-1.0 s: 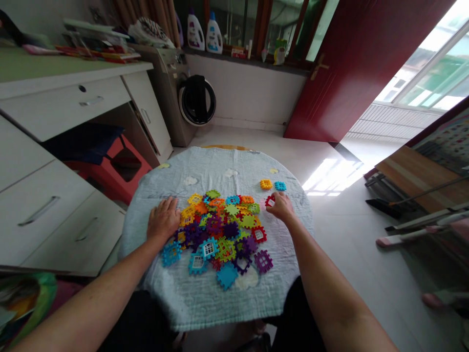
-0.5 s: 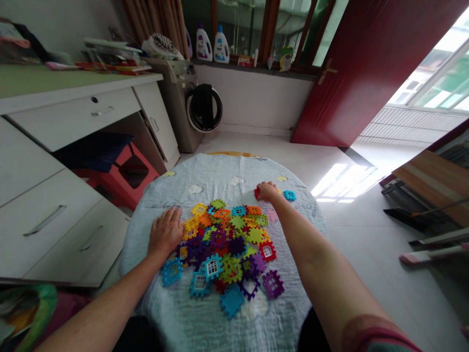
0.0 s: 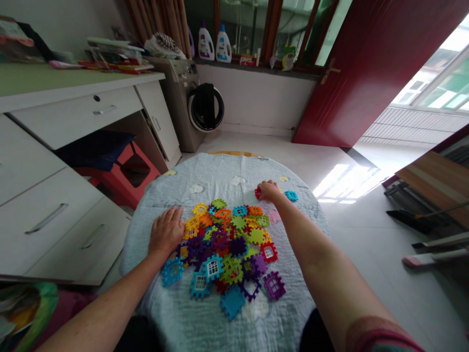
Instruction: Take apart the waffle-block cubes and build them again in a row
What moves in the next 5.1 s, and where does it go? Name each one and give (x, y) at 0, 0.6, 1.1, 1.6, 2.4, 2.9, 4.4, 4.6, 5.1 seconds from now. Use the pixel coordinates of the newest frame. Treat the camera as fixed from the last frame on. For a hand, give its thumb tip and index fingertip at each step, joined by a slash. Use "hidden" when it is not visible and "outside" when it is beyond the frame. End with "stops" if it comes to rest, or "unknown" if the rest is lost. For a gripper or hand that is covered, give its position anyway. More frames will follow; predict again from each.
orange window waffle-block stack: (255, 210) (255, 210) (257, 214) (270, 230) (270, 225) (284, 225) (282, 230) (282, 230) (283, 225)
left hand: (181, 221)/(182, 209) (182, 221)/(182, 209) (181, 221)/(182, 210) (177, 223)/(183, 213) (192, 229)/(195, 224) (192, 231)/(196, 225) stops
right hand: (262, 198)/(259, 192) (260, 199)/(258, 188) (256, 220)/(256, 213) (276, 243)/(271, 233) (270, 232)/(271, 220) (281, 229)/(282, 221) (233, 208)/(234, 211) (264, 203)/(263, 208) (288, 223)/(285, 217)

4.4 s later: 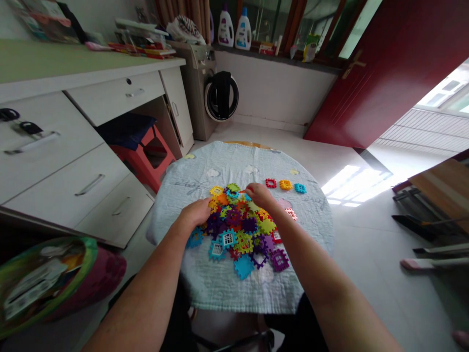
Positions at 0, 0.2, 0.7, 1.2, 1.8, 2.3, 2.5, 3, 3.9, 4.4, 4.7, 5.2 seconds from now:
orange window waffle-block stack: (290, 213) (290, 213) (291, 212) (291, 210) (290, 212) (287, 206) (270, 187) (255, 181) stops
right hand: (247, 191)/(247, 194) (275, 190)/(274, 195) (296, 211)/(292, 205) (287, 214)/(292, 208) (288, 218)/(290, 208) (285, 212)/(288, 199) (270, 196)/(270, 185) (258, 185)/(253, 178) (273, 188)/(273, 177) (276, 238)/(272, 225) (271, 235)/(269, 228) (269, 237)/(264, 233)

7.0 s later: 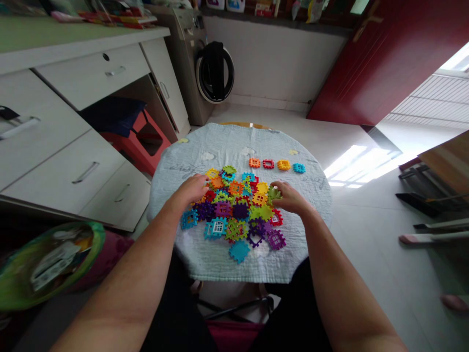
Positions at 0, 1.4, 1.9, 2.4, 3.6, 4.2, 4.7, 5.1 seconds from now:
green window waffle-block stack: (273, 195) (286, 199) (276, 199) (293, 193) (289, 195) (287, 195) (255, 166) (238, 162)
left hand: (207, 187)/(210, 181) (232, 216)/(240, 192) (237, 209)/(240, 190) (228, 199)/(227, 182) (188, 180)/(182, 175) stops
right hand: (274, 202)/(270, 188) (290, 201)/(288, 187) (279, 199)/(275, 195) (297, 190)/(296, 187) (288, 197)/(291, 190) (287, 199)/(291, 188) (255, 173)/(253, 162) (240, 166)/(238, 159)

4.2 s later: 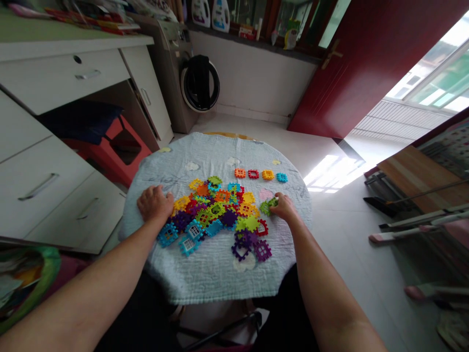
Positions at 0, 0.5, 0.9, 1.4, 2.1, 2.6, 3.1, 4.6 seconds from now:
green window waffle-block stack: (272, 203) (240, 176) (224, 172) stops
left hand: (169, 194)/(162, 187) (168, 193)/(162, 187) (167, 194)/(162, 187) (168, 194)/(162, 187) (167, 193)/(162, 187) (167, 194)/(162, 186) (167, 194)/(161, 187) (194, 216)/(194, 206)
right hand: (272, 208)/(275, 197) (240, 183)/(239, 172) (226, 176)/(223, 169) (222, 173)/(220, 163) (219, 182)/(214, 175) (225, 179)/(219, 164) (218, 176)/(215, 163) (222, 236)/(213, 219)

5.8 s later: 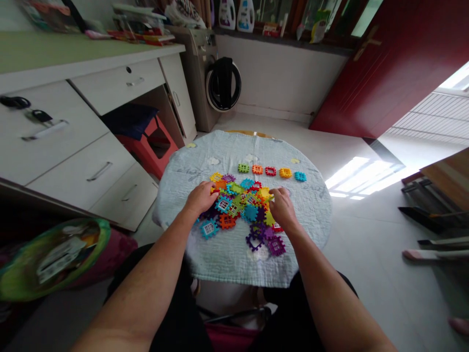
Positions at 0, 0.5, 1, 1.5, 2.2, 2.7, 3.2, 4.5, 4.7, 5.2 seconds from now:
blue window waffle-block stack: (224, 204) (224, 204) (224, 204) (224, 204) (222, 206) (226, 202) (213, 222) (256, 198) (261, 200) (261, 200)
left hand: (217, 193)/(217, 189) (217, 194)/(218, 190) (219, 194)/(220, 189) (221, 195)/(222, 189) (216, 192)/(221, 189) (198, 197)/(204, 192) (206, 197)/(209, 194) (198, 194)/(202, 192) (199, 200)/(200, 196) (207, 195)/(209, 192)
right hand: (273, 201)/(268, 194) (283, 203)/(274, 200) (277, 205)/(273, 197) (278, 195)/(274, 193) (223, 220)/(223, 200) (228, 209)/(228, 197) (224, 230)/(211, 214) (257, 206)/(254, 191) (262, 207)/(259, 193) (261, 207)/(259, 194)

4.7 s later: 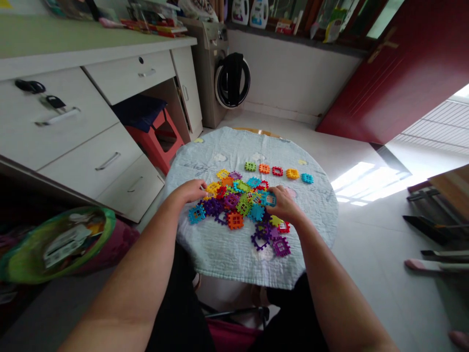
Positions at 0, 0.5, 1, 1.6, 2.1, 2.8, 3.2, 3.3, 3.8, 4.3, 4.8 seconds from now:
blue window waffle-block stack: (269, 199) (268, 200) (268, 199) (311, 177) stops
blue waffle block: (196, 214) (196, 214) (196, 214) (196, 214) (196, 214) (196, 214) (195, 217) (201, 212) (217, 198) (221, 184) hidden
left hand: (206, 196)/(207, 192) (214, 191)/(216, 188) (215, 189)/(217, 187) (216, 187)/(216, 186) (214, 186)/(214, 185) (208, 188)/(211, 185) (202, 215)/(203, 202) (202, 222)/(203, 203) (222, 206)/(219, 194) (230, 191)/(224, 180) (232, 193)/(231, 181)
right hand: (269, 207)/(266, 192) (268, 207)/(266, 194) (267, 205)/(267, 191) (313, 184)/(313, 173) (308, 182)/(306, 172) (302, 186)/(308, 172) (264, 227)/(259, 214) (263, 221)/(260, 211) (273, 208)/(270, 200) (268, 213)/(267, 201) (284, 209)/(284, 204)

